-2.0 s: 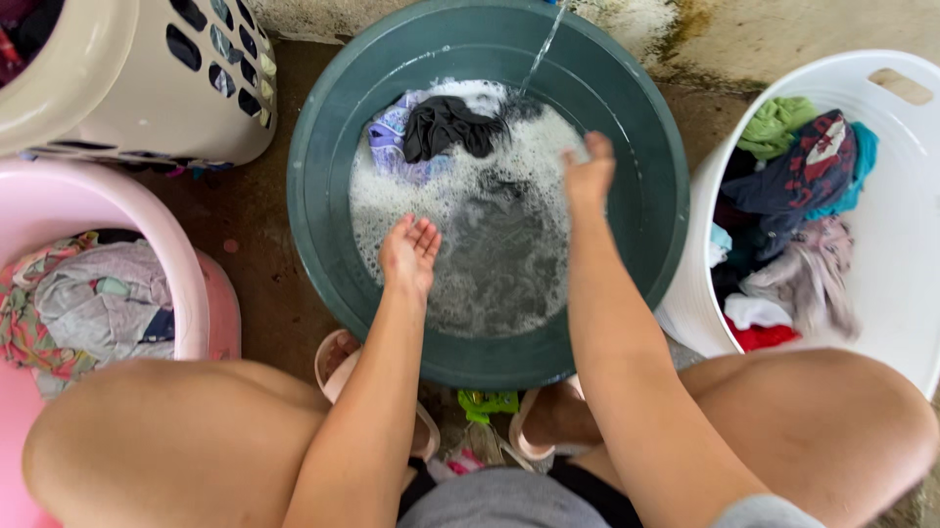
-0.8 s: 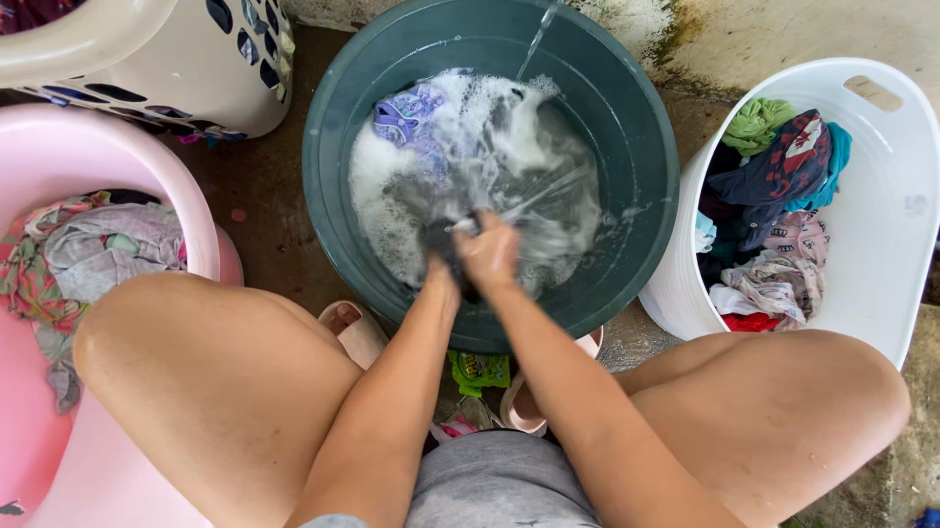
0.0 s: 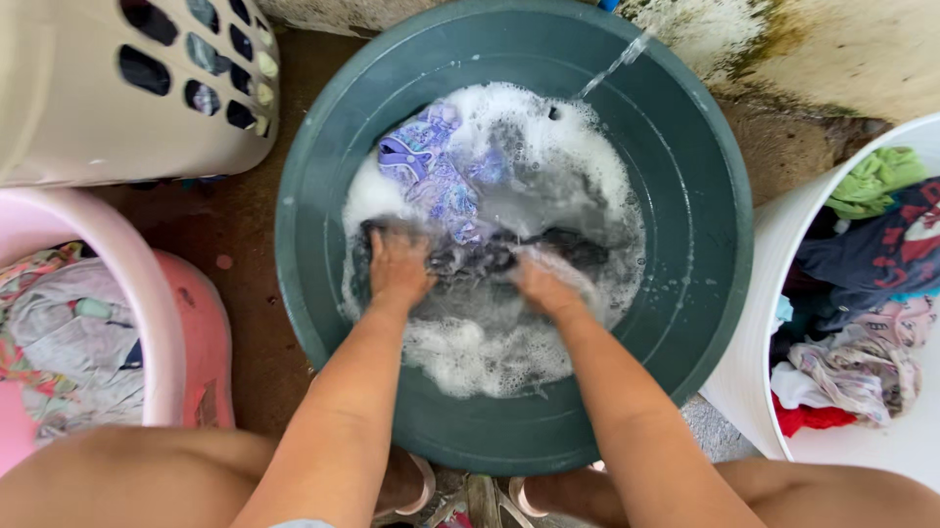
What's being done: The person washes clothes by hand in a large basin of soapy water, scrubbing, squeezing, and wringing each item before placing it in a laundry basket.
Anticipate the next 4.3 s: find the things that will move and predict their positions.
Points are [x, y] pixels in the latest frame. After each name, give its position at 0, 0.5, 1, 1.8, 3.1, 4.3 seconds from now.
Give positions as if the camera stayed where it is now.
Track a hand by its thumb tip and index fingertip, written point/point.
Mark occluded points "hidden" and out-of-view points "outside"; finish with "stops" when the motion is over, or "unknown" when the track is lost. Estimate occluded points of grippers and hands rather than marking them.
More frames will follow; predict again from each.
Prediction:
dark gray garment: [477, 258] [580, 248] [509, 299] [561, 252] [905, 327] [905, 327]
purple patterned garment: [436, 169] [436, 169] [436, 169] [436, 169] [436, 169] [456, 332]
left hand: [438, 282]/[426, 237] [440, 274]/[435, 225] [457, 361]/[458, 297] [563, 296]/[548, 239] [422, 235]/[422, 225] [485, 258]/[493, 260]
right hand: [513, 280]/[514, 254] [524, 239]/[536, 220] [501, 327]/[507, 308] [645, 253]/[617, 230] [706, 206]/[718, 203] [438, 341]/[447, 315]

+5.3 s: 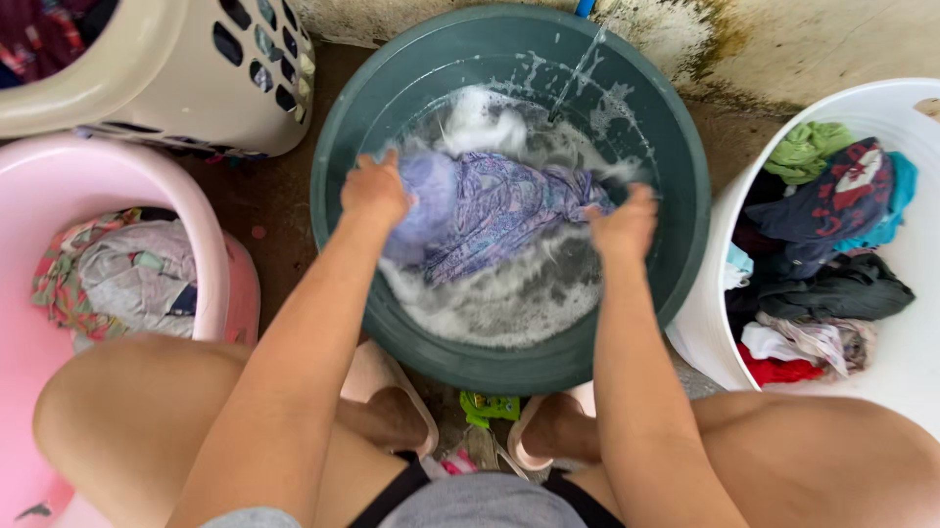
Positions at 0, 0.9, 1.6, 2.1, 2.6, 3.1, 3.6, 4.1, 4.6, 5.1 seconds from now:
purple patterned garment: [492, 208] [509, 195] [480, 260] [583, 173] [573, 199] [488, 235] [518, 232] [516, 247] [593, 198] [792, 306]
left hand: [418, 201]/[393, 150] [457, 255]/[454, 228] [442, 296]/[436, 250] [471, 158]/[477, 135] [525, 240]/[509, 188] [418, 182]/[453, 165] [457, 194]/[499, 181] [556, 361]/[577, 350] [515, 320]/[561, 309] [164, 181]/[164, 155]
right hand: [587, 214]/[637, 192] [531, 231]/[548, 203] [513, 308]/[517, 304] [694, 150]/[692, 192] [670, 164]/[630, 141] [523, 206]/[508, 191] [594, 178]/[546, 150] [472, 233]/[463, 238] [585, 170]/[577, 158] [624, 188]/[662, 160]

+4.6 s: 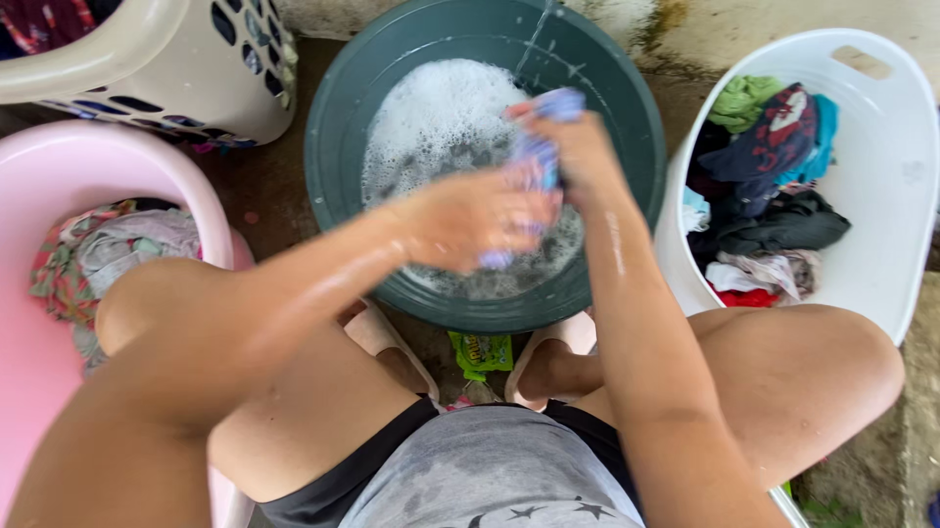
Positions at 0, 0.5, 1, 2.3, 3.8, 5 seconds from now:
purple patterned garment: [540, 158] [729, 243] stops
gray garment with pink and navy cartoon print: [137, 246] [137, 246] [159, 263] [622, 69] [436, 73] [436, 73]
pink and green patterned garment: [62, 268] [62, 268] [62, 268] [108, 278] [383, 176] [446, 194]
mint green garment: hidden hidden hidden [179, 253] [451, 179] [501, 254]
black garment: hidden hidden [149, 207] [205, 300] [507, 135] [501, 113]
left hand: [479, 263]/[518, 246] [136, 172]/[133, 147] [231, 307]/[187, 301] [184, 302]/[135, 294] [381, 201]/[387, 182] [422, 291]/[422, 277]
right hand: [527, 127]/[520, 118] [569, 151]/[599, 124] [428, 255]/[429, 237] [697, 43]/[663, 28] [474, 221]/[463, 192] [494, 267]/[504, 244]

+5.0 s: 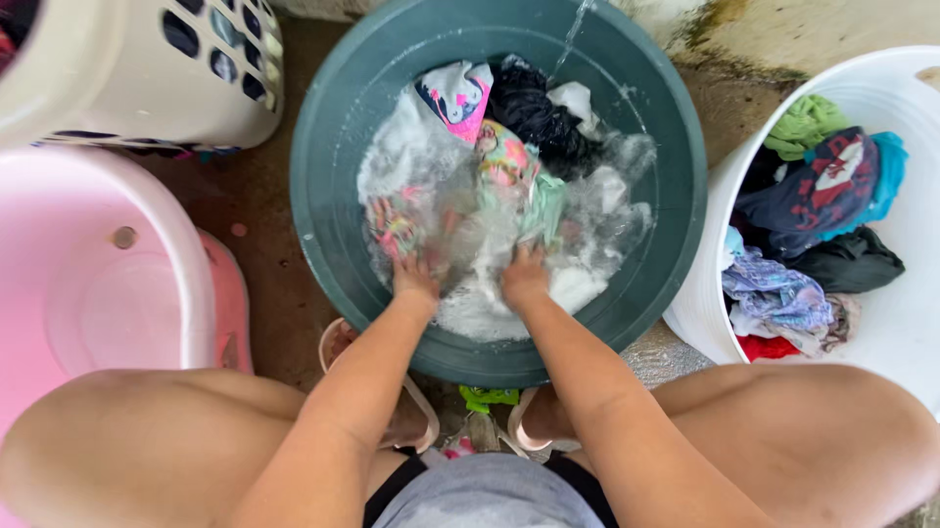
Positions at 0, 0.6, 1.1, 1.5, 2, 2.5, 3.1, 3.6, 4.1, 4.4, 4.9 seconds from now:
pink and green patterned garment: [463, 191] [523, 179] [480, 190] [473, 251] [477, 241] [448, 186] [530, 239] [425, 226] [523, 185] [544, 163] [496, 223]
left hand: [433, 291]/[433, 274] [435, 226]/[442, 169] [391, 141]/[399, 122] [421, 230]/[415, 215] [439, 231]/[431, 207] [411, 165]/[405, 157] [499, 193]/[516, 209] [425, 287]/[411, 215] [497, 200]/[497, 171] [487, 234]/[504, 204] [506, 224]/[502, 193]
right hand: [510, 269]/[521, 243] [616, 175]/[616, 161] [545, 171]/[548, 166] [485, 237]/[492, 223] [499, 230]/[506, 199] [480, 234]/[484, 214] [564, 153]/[555, 173] [451, 280]/[452, 265] [583, 188]/[557, 173] [526, 200]/[542, 174] [535, 212]/[521, 196]

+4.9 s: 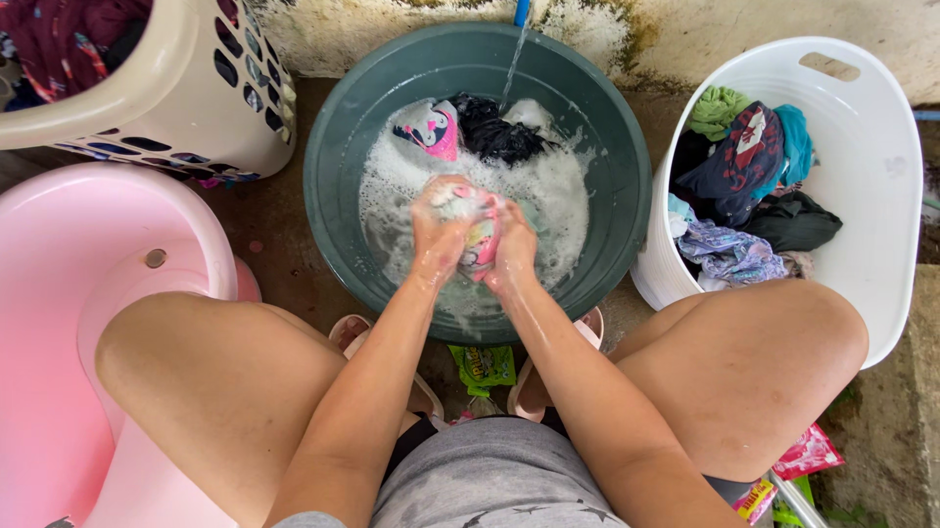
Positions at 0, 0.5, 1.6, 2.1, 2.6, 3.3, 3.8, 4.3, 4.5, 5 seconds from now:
pink and green patterned garment: [476, 227] [679, 154] [737, 254] stops
mint green garment: [499, 268] [499, 268] [466, 242] [459, 192] [460, 247] [506, 204] [483, 222] [753, 162] [807, 214] [807, 214]
black garment: [496, 132] [496, 132] [496, 132] [496, 132] [496, 132] [496, 132] [496, 132] [496, 132] [496, 132] [472, 187]
left hand: [479, 214]/[473, 189] [492, 204]/[459, 161] [458, 224]/[475, 230] [423, 208]/[393, 185] [450, 292]/[443, 268] [505, 229]/[502, 199] [470, 203]/[476, 186] [478, 197]/[460, 197] [436, 217]/[432, 219] [421, 253]/[414, 253]
right hand: [505, 210]/[493, 199] [742, 164]/[731, 151] [472, 190]/[470, 200] [521, 206]/[559, 191] [485, 294]/[492, 277] [543, 181]/[521, 173] [487, 206]/[488, 215] [768, 212]/[747, 188] [642, 161]/[647, 156] [506, 254]/[496, 225]

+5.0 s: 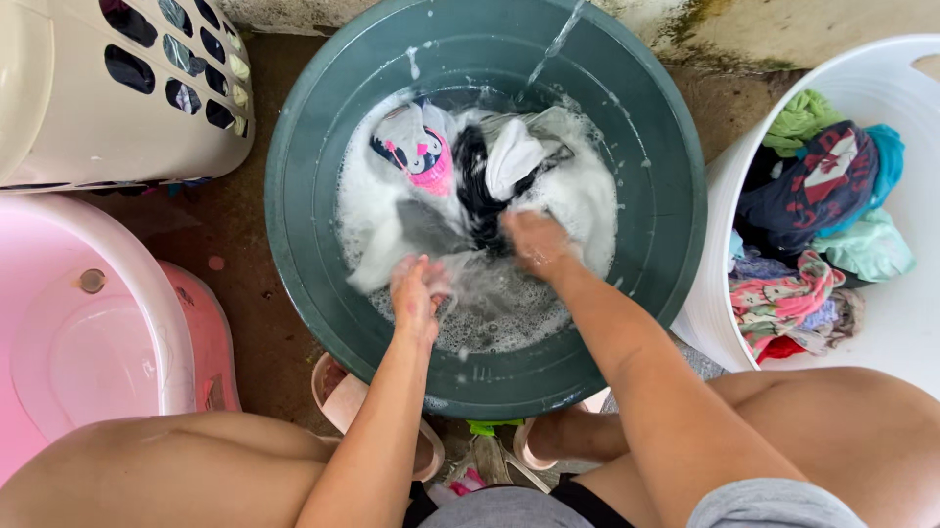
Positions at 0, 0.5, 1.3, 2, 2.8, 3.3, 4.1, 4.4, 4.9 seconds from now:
black garment: [485, 191] [436, 286] [433, 195] [471, 208] [544, 213] [480, 187] [562, 202] [551, 168] [465, 178]
left hand: [422, 259]/[414, 254] [444, 244]/[459, 250] [430, 245]/[431, 204] [444, 277]/[451, 252] [351, 209]/[350, 185] [310, 155]/[277, 99] [468, 185]/[469, 159] [521, 207]/[522, 149] [393, 112]/[410, 87]
right hand: [518, 256]/[507, 222] [418, 328]/[437, 310] [474, 228]/[494, 184] [503, 254]/[507, 239] [723, 125]/[731, 162] [667, 125]/[673, 152] [683, 219]/[698, 208] [588, 171]/[607, 125] [472, 226]/[480, 156]

